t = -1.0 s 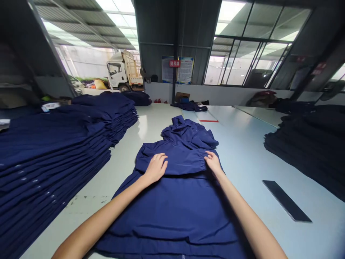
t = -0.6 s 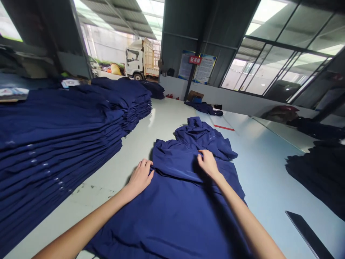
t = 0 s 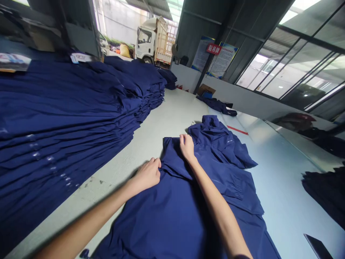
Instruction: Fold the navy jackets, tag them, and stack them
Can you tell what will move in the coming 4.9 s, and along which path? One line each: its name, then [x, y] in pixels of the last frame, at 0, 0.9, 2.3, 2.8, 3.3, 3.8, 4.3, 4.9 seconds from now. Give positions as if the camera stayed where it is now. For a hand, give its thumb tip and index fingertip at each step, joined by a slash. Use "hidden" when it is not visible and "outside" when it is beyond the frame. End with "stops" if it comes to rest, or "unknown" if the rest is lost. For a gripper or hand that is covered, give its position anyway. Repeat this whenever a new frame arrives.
navy hooded zip jacket: [186, 201] [194, 206] [208, 202] [202, 221] [203, 218] [202, 211] [200, 213] [194, 209]
left hand: [156, 168]/[160, 167] [180, 156]/[181, 148] [199, 146]/[201, 140] [198, 187]/[207, 182] [208, 155]/[202, 155] [213, 147]/[205, 149] [212, 148]/[202, 150] [198, 152]/[194, 146]
right hand: [181, 137]/[179, 138] [210, 174]/[209, 165] [247, 173]/[242, 170] [230, 193]/[221, 184] [247, 172]/[242, 177] [230, 165]/[225, 167] [224, 170]/[218, 173] [221, 161]/[225, 162]

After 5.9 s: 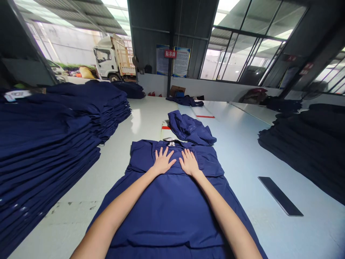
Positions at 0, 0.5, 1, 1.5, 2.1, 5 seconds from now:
navy hooded zip jacket: [172, 193] [172, 200] [172, 218] [174, 235] [174, 180] [169, 200]
left hand: [175, 160]/[173, 151] [141, 203]/[146, 185] outside/[112, 247] outside [140, 167]/[143, 157] [112, 180]/[102, 174]
right hand: [179, 158]/[182, 151] [207, 199]/[202, 183] [240, 257]/[229, 230] outside/[279, 254] [212, 167]/[212, 158] [224, 182]/[226, 175]

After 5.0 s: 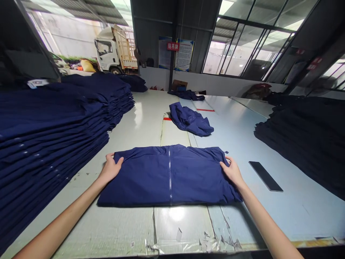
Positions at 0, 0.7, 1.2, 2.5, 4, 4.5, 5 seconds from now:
bunch of paper hang tags: [154, 145] [154, 145] [154, 145] hidden [176, 131] [163, 140] [169, 158]
left hand: [122, 158]/[113, 154] [171, 160]/[172, 155] [170, 159]/[170, 155] [172, 159]/[172, 153] [171, 160]/[172, 152] [170, 159]/[175, 151] [170, 157]/[174, 155]
right hand: [219, 163]/[221, 158] [172, 147]/[172, 148] [170, 151]/[169, 151] unknown

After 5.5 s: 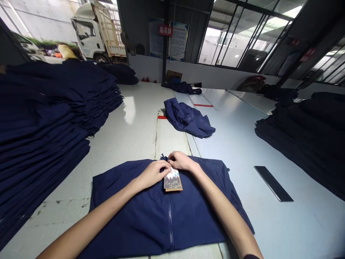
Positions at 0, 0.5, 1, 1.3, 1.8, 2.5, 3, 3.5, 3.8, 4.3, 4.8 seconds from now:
navy hooded zip jacket: [167, 205] [168, 202] [166, 203] [166, 204] [166, 201] [166, 206] [162, 203] [166, 208] [166, 216] [157, 209] [173, 210]
bunch of paper hang tags: [172, 180] [166, 183] [168, 187] [169, 186] [172, 178] [169, 180] [170, 176] [171, 176] [174, 174] stops
left hand: [171, 169]/[172, 172] [164, 165]/[166, 164] [160, 167]/[167, 168] [160, 165]/[166, 164] [165, 157]/[166, 157] [164, 158]/[165, 153] [165, 165]/[170, 165] [158, 184]/[162, 171] [161, 173]/[165, 166] [224, 168]/[221, 167] [171, 174]/[173, 170]
right hand: [169, 161]/[168, 162] [173, 161]/[168, 161] [172, 164]/[170, 166] [173, 166]/[170, 168] [172, 167]/[173, 165] [173, 167]/[172, 165] [166, 184]/[165, 168] [167, 195]/[168, 175] [219, 194]/[213, 183] [248, 227]/[240, 227] [232, 200]/[225, 193]

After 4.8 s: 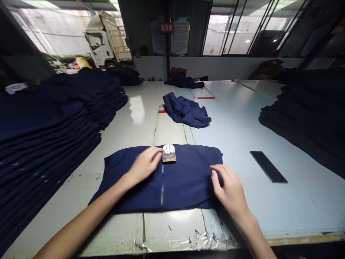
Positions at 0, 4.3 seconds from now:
navy hooded zip jacket: [162, 178] [86, 172]
left hand: [161, 152]/[165, 151] [140, 157]/[142, 151]
right hand: [212, 171]/[208, 167] [190, 123]/[190, 117]

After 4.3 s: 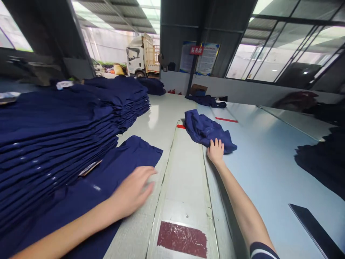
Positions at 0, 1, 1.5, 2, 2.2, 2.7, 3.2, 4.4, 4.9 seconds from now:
navy hooded zip jacket: [208, 132] [222, 183] [220, 209] [213, 199] [210, 199] [192, 203] [190, 210] [205, 211] [199, 208]
left hand: [154, 185]/[156, 176] [201, 177]/[204, 180] [168, 172]/[175, 154] [161, 183]/[163, 172] [164, 183]/[171, 166] [201, 140]/[205, 133] [172, 181]/[169, 170] [178, 174]/[179, 168] [169, 130]/[170, 126]
right hand: [209, 148]/[209, 141] [229, 218]/[232, 197] unknown

